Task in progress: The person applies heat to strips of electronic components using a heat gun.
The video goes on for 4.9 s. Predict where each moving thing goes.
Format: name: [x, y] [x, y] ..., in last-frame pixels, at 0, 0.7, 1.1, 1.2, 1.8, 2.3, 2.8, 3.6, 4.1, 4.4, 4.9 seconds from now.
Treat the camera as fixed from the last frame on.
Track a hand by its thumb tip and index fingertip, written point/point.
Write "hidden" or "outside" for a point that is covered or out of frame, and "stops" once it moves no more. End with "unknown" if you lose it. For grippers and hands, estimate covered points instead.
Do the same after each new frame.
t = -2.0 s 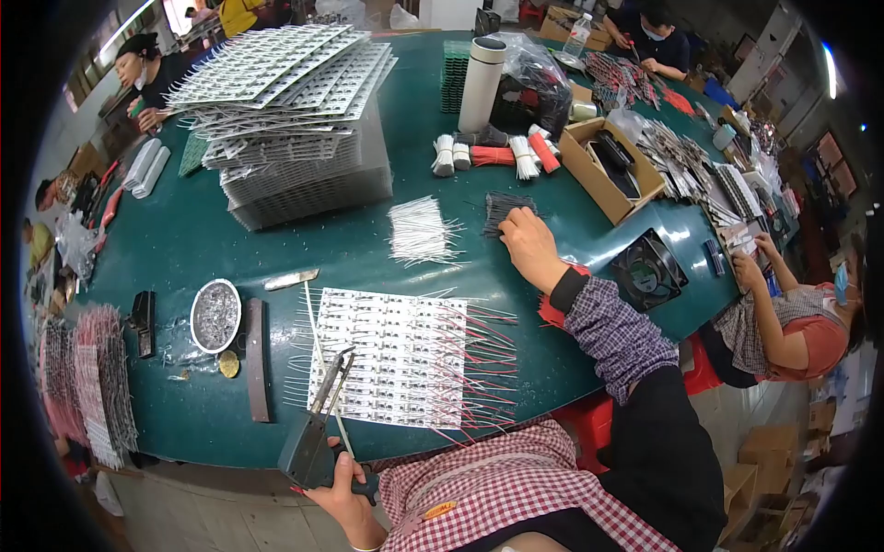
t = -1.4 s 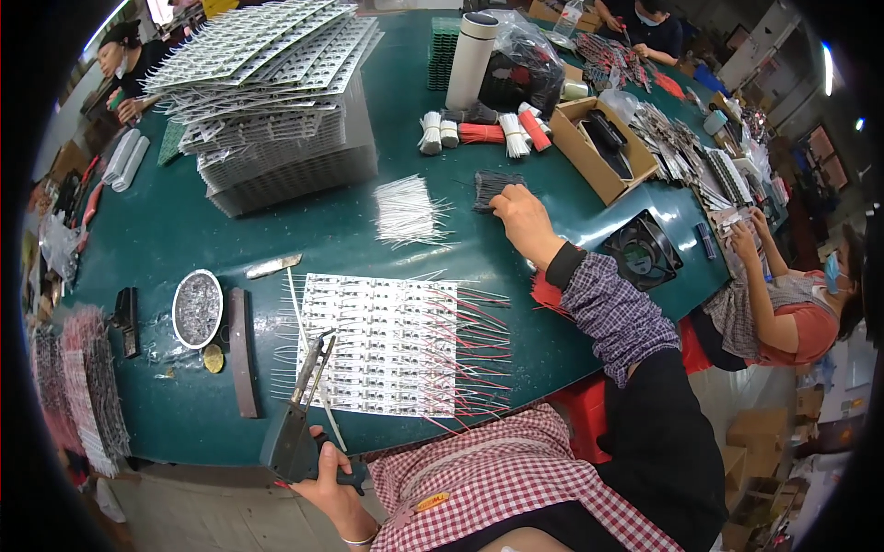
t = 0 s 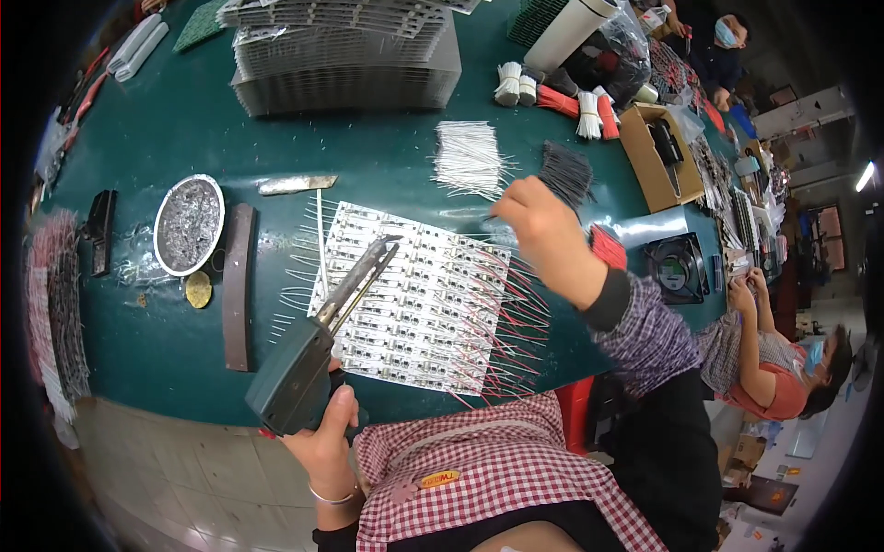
dark green soldering gun: [309, 348] [365, 311] [359, 312] [363, 311] [362, 312] [360, 309] [364, 310] [360, 309] [365, 307] [375, 309] [379, 308]
small bunch of black wires: [492, 217] [454, 246] [534, 217] [533, 219] [539, 219] [543, 220] [525, 226] [488, 238] [452, 247] stops
left hand: [342, 390]/[311, 355] [386, 358]/[363, 325] [374, 357]/[347, 322] [377, 357]/[349, 322] [386, 354]/[359, 334] [376, 357]/[349, 324] [379, 357]/[353, 322] [376, 357]/[350, 322] [381, 353]/[360, 323] [391, 347]/[369, 333] [395, 350]/[373, 336]
right hand: [517, 223]/[509, 215] [479, 261]/[464, 239] [552, 229]/[544, 218] [552, 230]/[548, 223] [549, 242]/[550, 237] [560, 230]/[553, 220] [551, 247]/[554, 239] [517, 246]/[501, 236] [475, 260]/[460, 239] stops

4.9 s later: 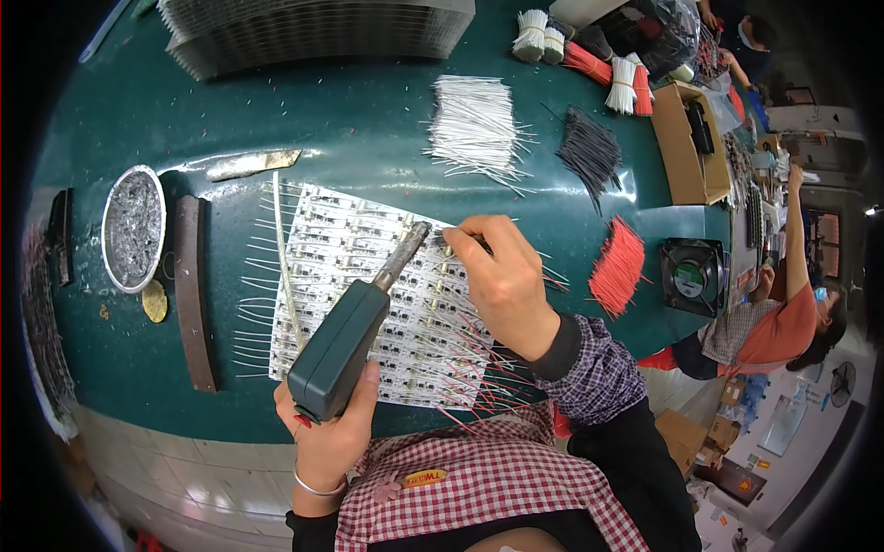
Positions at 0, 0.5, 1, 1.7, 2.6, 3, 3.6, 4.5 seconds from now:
dark green soldering gun: [355, 319] [360, 318] [352, 321] [340, 332] [353, 340] [338, 342] [356, 337] [188, 386]
small bunch of black wires: [442, 240] [441, 239] [444, 242] [445, 251] [436, 258] [438, 259] [436, 259] [447, 257]
left hand: [376, 370]/[349, 353] [375, 367]/[356, 352] [373, 371]/[353, 359] [367, 378]/[348, 369] [367, 384]/[350, 369] [363, 390]/[344, 378] [372, 382]/[354, 371] [236, 416]/[193, 386]
right hand: [472, 256]/[453, 232] [469, 259]/[453, 233] [470, 260]/[452, 234] [471, 273]/[457, 246] [462, 279]/[447, 253] [461, 278]/[447, 253] [462, 279]/[448, 251] [467, 276]/[456, 254]

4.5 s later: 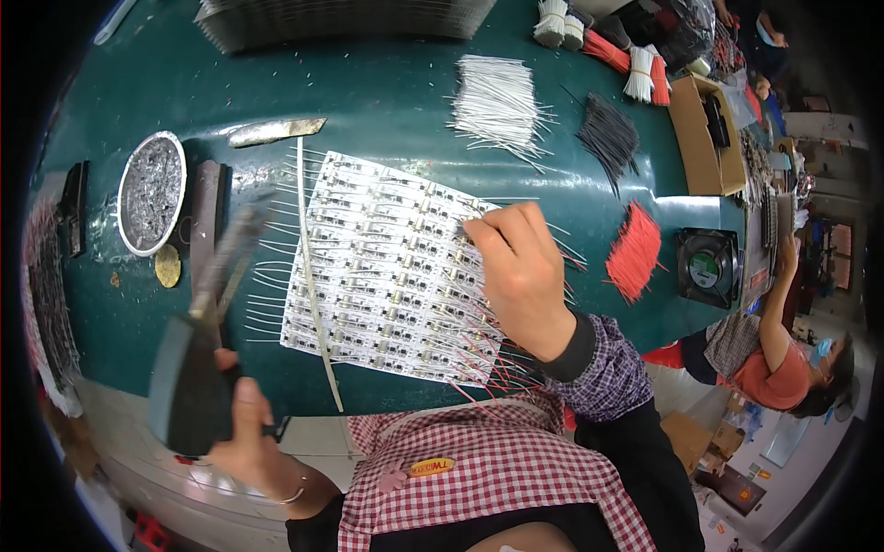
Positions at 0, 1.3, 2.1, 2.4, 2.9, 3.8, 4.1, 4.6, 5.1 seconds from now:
dark green soldering gun: [193, 352] [355, 328] [351, 326] [361, 326] [366, 326] [348, 341] [357, 345] [360, 345] [352, 345]
small bunch of black wires: [464, 229] [448, 246] [454, 249] [451, 247] [449, 247] [447, 261] stops
left hand: [241, 384]/[199, 354] [373, 369]/[355, 353] [374, 373]/[354, 359] [375, 371]/[357, 351] [377, 367]/[366, 355] [366, 380]/[346, 363] [370, 382]/[354, 369] [369, 383]/[358, 370] [364, 385]/[349, 372]
right hand: [484, 250]/[473, 226] [476, 264]/[456, 240] [477, 256]/[463, 242] [480, 267]/[464, 241] [475, 268]/[461, 238] [473, 282]/[458, 255] [469, 276]/[454, 258] [468, 274]/[453, 259] [471, 284]/[455, 257]

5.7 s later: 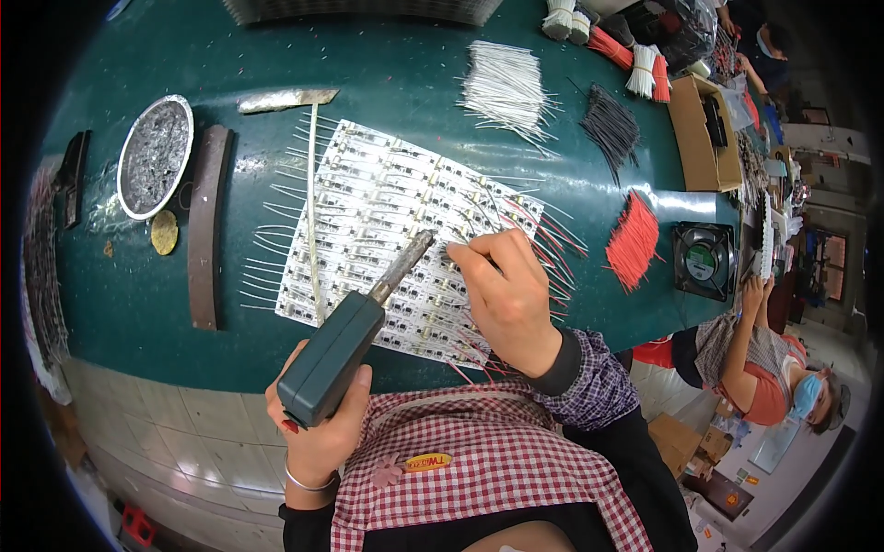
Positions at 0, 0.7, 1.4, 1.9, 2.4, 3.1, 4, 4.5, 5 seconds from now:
dark green soldering gun: [347, 328] [357, 332] [339, 342] [348, 348] [350, 350] [353, 348] [334, 358] [343, 363] [336, 366]
small bunch of black wires: [449, 253] [446, 252] [445, 266] [441, 270] [443, 270] [441, 268] [441, 281] [437, 283] [434, 282]
left hand: [361, 370]/[345, 350] [364, 372]/[352, 357] [357, 384]/[338, 363] [360, 388]/[345, 370] [360, 388]/[348, 373] [362, 386]/[350, 374] [352, 395]/[333, 377] [355, 400]/[339, 385] [353, 403]/[338, 388]
right hand: [467, 265]/[456, 250] [470, 268]/[457, 248] [464, 276]/[453, 264] [463, 279]/[450, 267] [463, 279]/[450, 267] [463, 279]/[451, 266] [462, 287]/[450, 276] [464, 296]/[449, 280] [464, 298]/[446, 278]

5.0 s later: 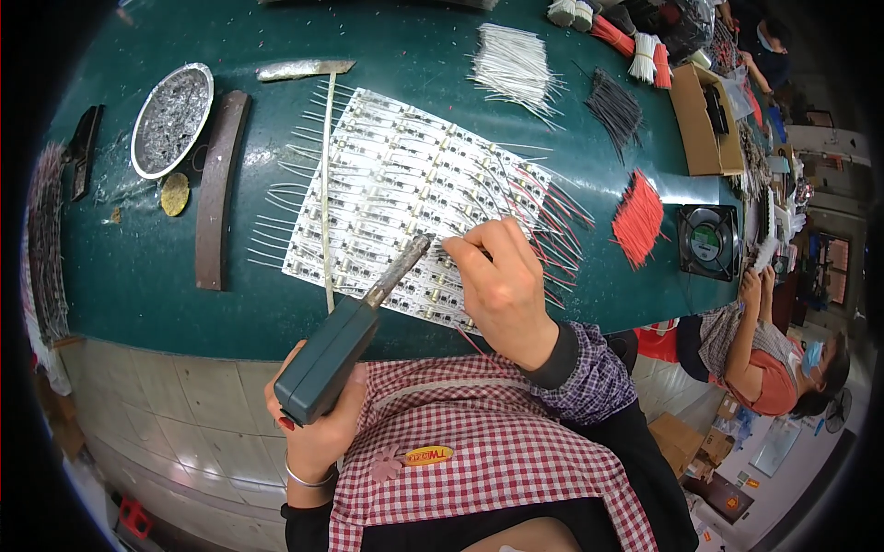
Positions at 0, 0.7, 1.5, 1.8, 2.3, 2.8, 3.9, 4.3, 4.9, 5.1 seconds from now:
dark green soldering gun: [341, 333] [352, 329] [338, 337] [340, 341] [346, 343] [334, 348] [340, 358] [319, 360] stops
small bunch of black wires: [443, 247] [446, 247] [442, 260] [440, 264] [439, 264] [440, 264] [433, 278] [434, 280] [441, 283] [432, 290]
left hand: [357, 372]/[341, 356] [363, 369]/[348, 355] [355, 377]/[340, 359] [355, 381]/[341, 363] [357, 381]/[347, 365] [352, 386]/[336, 366] [351, 394]/[340, 377] [342, 401]/[318, 372] [344, 397]/[325, 378] [345, 399]/[324, 381]
right hand: [473, 265]/[456, 243] [471, 264]/[456, 242] [463, 268]/[452, 257] [461, 271]/[448, 263] [463, 277]/[451, 265] [461, 276]/[450, 264] [454, 289]/[446, 277] [454, 289]/[447, 278] [464, 300]/[451, 284] [452, 302]/[440, 291]

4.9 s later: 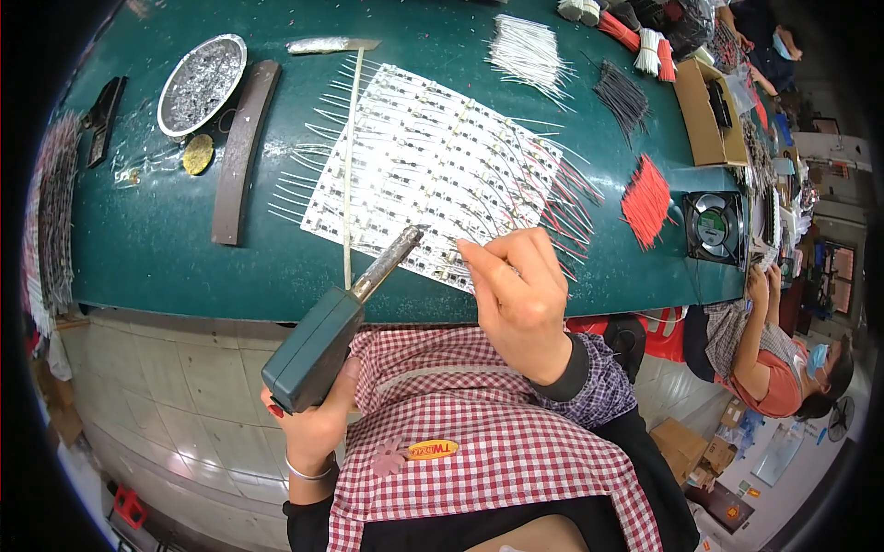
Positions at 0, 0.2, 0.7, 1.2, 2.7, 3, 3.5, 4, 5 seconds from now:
dark green soldering gun: [329, 324] [331, 327] [340, 335] [344, 336] [328, 338] [329, 338] [332, 347] [330, 351] [340, 349]
small bunch of black wires: [457, 246] [448, 255] [444, 258] [443, 259] [444, 260] [445, 260] [437, 276] stops
left hand: [352, 362]/[334, 342] [354, 364]/[333, 344] [357, 375]/[344, 357] [359, 375]/[346, 358] [352, 375]/[336, 362] [353, 375]/[336, 358] [352, 385]/[336, 370] stops
right hand: [479, 264]/[468, 245] [466, 269]/[456, 255] [463, 269]/[453, 256] [463, 269]/[454, 257] [465, 269]/[454, 256] [465, 268]/[455, 257] [449, 282]/[445, 275] [452, 281]/[443, 269] [459, 278]/[449, 267]

